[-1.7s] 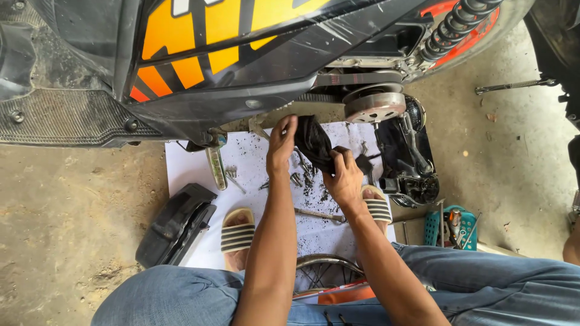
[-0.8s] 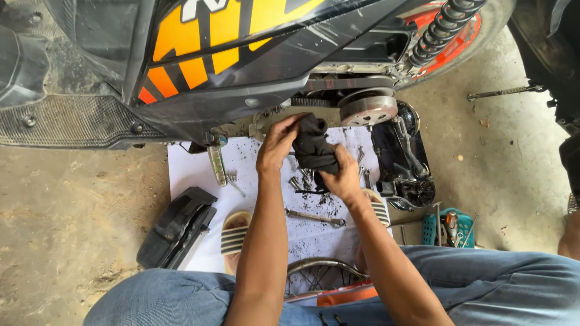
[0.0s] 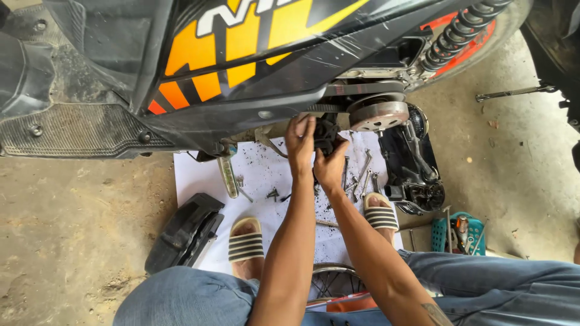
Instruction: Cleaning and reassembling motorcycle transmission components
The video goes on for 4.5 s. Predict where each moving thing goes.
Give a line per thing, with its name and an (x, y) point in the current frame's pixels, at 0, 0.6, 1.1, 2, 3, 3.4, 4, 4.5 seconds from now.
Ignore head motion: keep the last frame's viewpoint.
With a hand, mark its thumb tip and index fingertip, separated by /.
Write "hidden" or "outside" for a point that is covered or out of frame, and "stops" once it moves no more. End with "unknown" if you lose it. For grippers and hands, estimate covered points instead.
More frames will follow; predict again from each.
black cleaning rag: (325, 135) (334, 135) (329, 133) (336, 136) (333, 127) (333, 129) (331, 165) (326, 163)
left hand: (312, 117)/(307, 115) (325, 129)/(307, 119) (322, 133)/(306, 124) (325, 120)/(324, 116) (324, 121)/(328, 110) (324, 121)/(326, 111) (330, 140)/(329, 132) (331, 139)/(327, 132)
right hand: (319, 150)/(335, 139) (327, 142)/(335, 137) (321, 143)/(330, 135) (328, 153)/(340, 144) (330, 141)/(342, 127) (334, 144)/(342, 126) (333, 174)/(342, 163) (326, 175)/(335, 163)

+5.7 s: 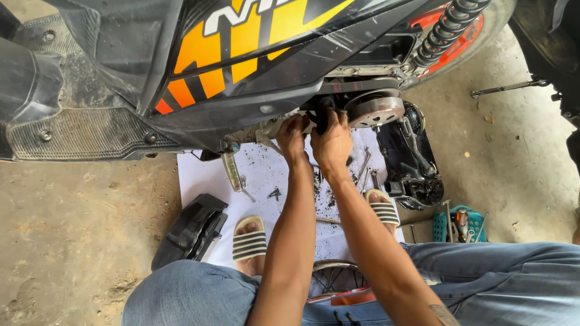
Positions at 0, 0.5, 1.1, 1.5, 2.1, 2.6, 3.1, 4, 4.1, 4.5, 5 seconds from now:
black cleaning rag: (321, 114) (324, 107) (312, 113) (301, 98) (328, 128) (300, 129) (306, 127) (301, 123) (300, 130) (295, 126) (286, 134)
left hand: (300, 115)/(297, 116) (291, 123)/(289, 121) (278, 123)/(274, 120) (276, 124)/(273, 119) (275, 122)/(271, 118) (274, 125)/(269, 121) (271, 124)/(265, 121) (268, 127)/(264, 124) (268, 125)/(265, 123) (269, 126)/(266, 125) (260, 129)/(257, 126)
right hand: (317, 131)/(330, 111) (322, 128)/(322, 105) (314, 142)/(311, 117) (308, 116)/(309, 104) (321, 147)/(333, 131) (301, 128)/(308, 118) (298, 123)/(308, 120) (303, 129)/(308, 120) (304, 130)/(308, 122) (297, 131)/(300, 123) (294, 130)/(292, 127)

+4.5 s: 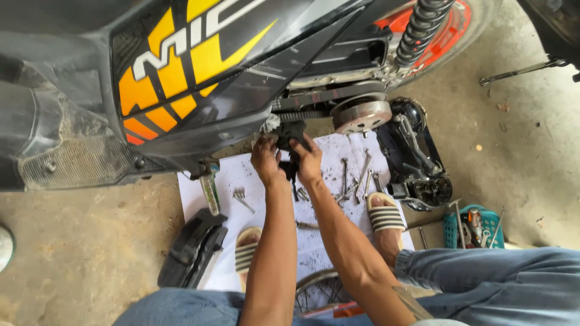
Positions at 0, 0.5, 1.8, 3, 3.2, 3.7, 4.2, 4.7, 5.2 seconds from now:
black cleaning rag: (291, 139) (282, 148) (297, 149) (323, 146) (311, 147) (302, 165) (298, 167) (308, 167) (321, 163)
left hand: (265, 141)/(263, 139) (258, 144)/(255, 141) (262, 151)/(256, 147) (264, 152)/(258, 148) (268, 148)/(263, 145) (294, 134)/(283, 136) (275, 144)/(280, 152) (293, 142)/(295, 134) (314, 146)/(311, 136)
right hand: (293, 144)/(296, 136) (289, 144)/(288, 141) (306, 144)/(308, 142) (336, 145)/(336, 144) (316, 146)/(318, 143) (307, 168)/(308, 162) (313, 188)/(316, 169) (329, 185)/(329, 166) (337, 178)/(336, 158)

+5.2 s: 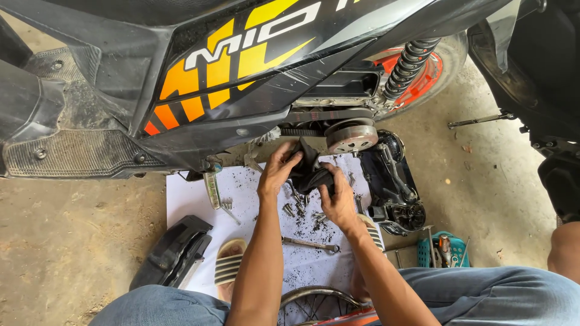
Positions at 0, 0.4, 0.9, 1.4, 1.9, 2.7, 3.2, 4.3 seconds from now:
black cleaning rag: (308, 169) (319, 158) (318, 169) (319, 170) (316, 177) (309, 180) stops
left hand: (303, 154)/(300, 145) (297, 157)/(304, 147) (300, 164)/(315, 154) (312, 166)/(313, 154) (314, 166)/(310, 150) (308, 154)/(310, 152) (302, 155)/(306, 157) (303, 153)/(301, 144)
right hand: (322, 183)/(323, 164) (332, 172)/(331, 154) (319, 167)/(323, 158) (330, 165)/(328, 172) (325, 172)/(324, 178) (314, 177)/(317, 165) (307, 169)/(310, 164) (312, 171)/(316, 168)

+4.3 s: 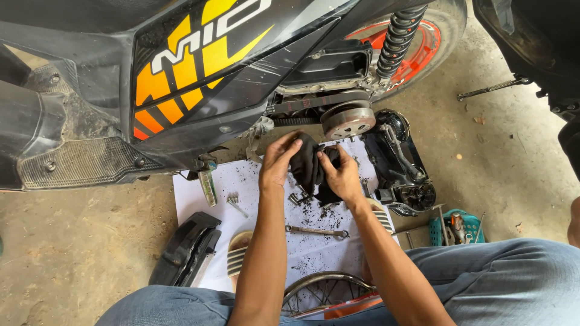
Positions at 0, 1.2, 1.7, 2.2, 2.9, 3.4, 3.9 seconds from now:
black cleaning rag: (310, 165) (306, 164) (299, 158) (282, 125) (284, 124) (293, 113) (289, 110)
left hand: (303, 139)/(301, 131) (317, 146)/(313, 141) (307, 145)/(301, 137) (256, 144)/(254, 143) (256, 138)/(250, 140) (264, 133)/(261, 135) (261, 131)/(257, 133)
right hand: (314, 157)/(318, 154) (305, 158)/(306, 152) (297, 159)/(301, 141) (289, 111)/(292, 111) (289, 116)/(304, 116) (292, 96)/(304, 92) (298, 98)/(305, 102)

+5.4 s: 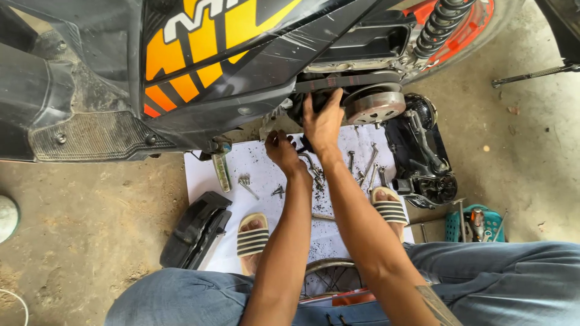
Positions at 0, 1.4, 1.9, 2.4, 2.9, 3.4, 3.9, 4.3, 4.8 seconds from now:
black cleaning rag: (304, 109) (300, 107) (296, 116) (297, 112) (299, 120) (303, 117) (313, 132) (310, 134) (296, 132)
right hand: (306, 98)/(321, 98) (305, 111)/(322, 104) (305, 110)/(313, 114) (305, 106)/(312, 108) (308, 115)/(317, 122) (314, 102)/(324, 101) (316, 128)/(326, 130) (310, 125)/(313, 128) (309, 115)/(321, 116)

